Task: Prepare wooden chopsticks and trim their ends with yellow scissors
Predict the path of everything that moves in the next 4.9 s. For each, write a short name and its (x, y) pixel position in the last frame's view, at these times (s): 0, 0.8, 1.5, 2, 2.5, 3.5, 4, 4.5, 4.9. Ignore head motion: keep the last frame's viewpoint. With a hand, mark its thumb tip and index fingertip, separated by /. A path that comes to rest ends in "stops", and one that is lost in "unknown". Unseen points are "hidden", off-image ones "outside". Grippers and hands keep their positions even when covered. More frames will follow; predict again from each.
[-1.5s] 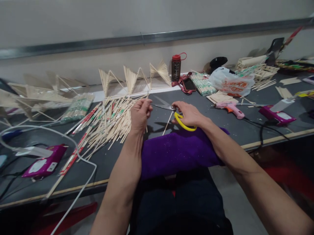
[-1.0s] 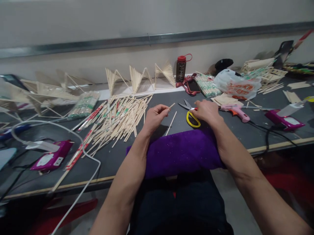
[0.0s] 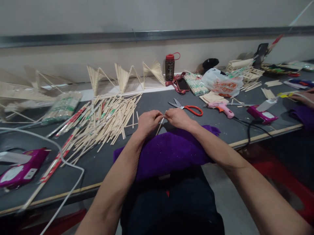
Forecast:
short wooden chopstick piece: (162, 116) (147, 116) (150, 113) (155, 111) (158, 115) stops
left hand: (164, 117)/(164, 119) (152, 103)/(151, 101) (151, 105)/(152, 104) (157, 109)/(159, 111) (162, 114)/(160, 117) (164, 113)/(162, 116) (163, 112)/(162, 115) (165, 113)/(163, 117) (162, 111)/(163, 114)
right hand: (165, 116)/(167, 119) (209, 92)/(209, 92) (150, 117)/(151, 122) (159, 106)/(159, 109) (162, 108)/(160, 111) (161, 106)/(159, 107) (160, 104)/(159, 107) (163, 108)/(161, 109) (160, 105)/(159, 107)

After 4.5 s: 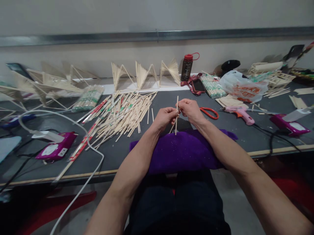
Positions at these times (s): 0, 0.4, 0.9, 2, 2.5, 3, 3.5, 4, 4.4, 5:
short wooden chopstick piece: (177, 115) (175, 114) (177, 115) (175, 112) (173, 112) (170, 115) (163, 110) (166, 108) stops
short wooden chopstick piece: (173, 126) (173, 126) (173, 126) (173, 126) (173, 126) (173, 126) (168, 111) stops
left hand: (181, 112)/(179, 115) (179, 109)/(179, 112) (181, 111)/(179, 114) (180, 108)/(178, 110) (178, 109)/(176, 112) (172, 114)/(172, 116) (165, 108)/(166, 110) (169, 107)/(171, 109) (169, 110)/(171, 112) (169, 111)/(172, 112)
right hand: (180, 106)/(177, 107) (178, 103)/(176, 105) (180, 105)/(179, 108) (249, 76)/(246, 77) (247, 66)/(241, 71) (175, 115)/(180, 113) (171, 101)/(172, 104) (168, 100)/(167, 99) (167, 103)/(167, 107) (167, 104)/(167, 109)

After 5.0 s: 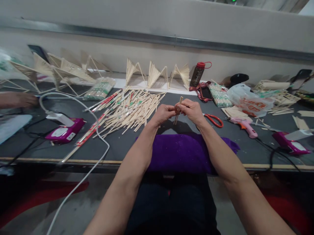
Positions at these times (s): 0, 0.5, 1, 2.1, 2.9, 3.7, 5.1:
scissors with yellow and red handles: (206, 119) (206, 119) (206, 119) (206, 119) (206, 119) (206, 119) (209, 99)
short wooden chopstick piece: (178, 110) (179, 111) (180, 111) (169, 106) (166, 107) (167, 105) (168, 108)
short wooden chopstick piece: (179, 110) (181, 111) (182, 112) (171, 106) (167, 107) (169, 105) (168, 108)
left hand: (179, 112)/(180, 114) (179, 113)/(182, 113) (181, 115)/(183, 115) (172, 103)/(171, 103) (163, 94)/(164, 92) (171, 95)/(173, 95) (173, 99)/(176, 100)
right hand: (178, 106)/(177, 110) (180, 106)/(178, 109) (181, 108)/(178, 110) (177, 115)/(175, 120) (169, 122)/(171, 127) (173, 120)/(171, 118) (208, 111)/(206, 97)

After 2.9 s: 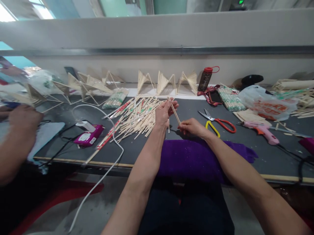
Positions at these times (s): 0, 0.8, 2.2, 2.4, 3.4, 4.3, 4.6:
scissors with yellow and red handles: (214, 122) (214, 122) (218, 104) (210, 113) (212, 129) (214, 129) (215, 125)
short wooden chopstick piece: (175, 112) (176, 111) (177, 114) (178, 117) (183, 125) (189, 122) (191, 121)
short wooden chopstick piece: (176, 112) (177, 111) (178, 114) (179, 118) (184, 126) (190, 123) (192, 121)
left hand: (171, 100)/(173, 99) (179, 101)/(181, 101) (182, 105)/(184, 105) (185, 108)/(188, 110) (194, 123)/(193, 129) (196, 123)/(194, 129) (196, 119)/(199, 121)
right hand: (178, 127)/(180, 131) (182, 125)/(180, 123) (218, 115)/(215, 101) (204, 123)/(205, 100) (210, 142)/(203, 121) (214, 133)/(205, 120) (211, 130)/(207, 118)

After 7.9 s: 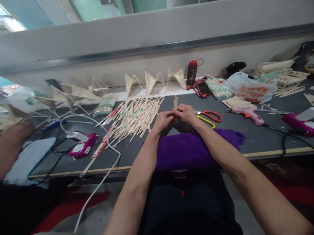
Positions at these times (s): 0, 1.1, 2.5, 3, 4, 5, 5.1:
short wooden chopstick piece: (175, 110) (177, 112) (177, 112) (183, 108) (176, 123) stops
short wooden chopstick piece: (177, 110) (179, 112) (178, 112) (185, 108) (183, 122) stops
short wooden chopstick piece: (174, 111) (160, 121) stops
long wooden chopstick: hidden hidden (121, 96) (168, 106) (173, 108) (198, 73) (195, 74)
left hand: (173, 119)/(176, 118) (140, 115)/(138, 112) (128, 102)/(126, 102) (172, 106)/(171, 109) (171, 103)/(172, 107) (152, 116)/(148, 117) (152, 116)/(148, 115)
right hand: (174, 112)/(172, 114) (175, 112)/(176, 117) (174, 113)/(176, 118) (179, 107)/(180, 111) (177, 115)/(179, 118) (193, 94)/(192, 96) (192, 95)/(191, 97)

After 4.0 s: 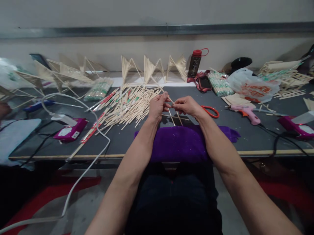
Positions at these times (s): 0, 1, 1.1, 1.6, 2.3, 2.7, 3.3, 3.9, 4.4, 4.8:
long wooden chopstick: (169, 99) (200, 62) (198, 62) (191, 66) (186, 70) (166, 101) (165, 92) (167, 100) (160, 97) (158, 95)
left hand: (167, 93)/(169, 98) (147, 106)/(143, 106) (147, 106)/(142, 104) (151, 105)/(148, 103) (157, 106)/(158, 107) (156, 102)/(155, 103) (139, 98)/(138, 100) (170, 97)/(170, 99) (167, 96)/(166, 101) (166, 94)/(165, 102)
right hand: (173, 107)/(174, 110) (192, 85)/(191, 88) (191, 86)/(190, 89) (187, 89)/(187, 91) (184, 92)/(184, 94) (169, 110)/(170, 113) (172, 105)/(172, 108) (172, 101)/(172, 106) (168, 107)/(168, 110) (170, 106)/(168, 111)

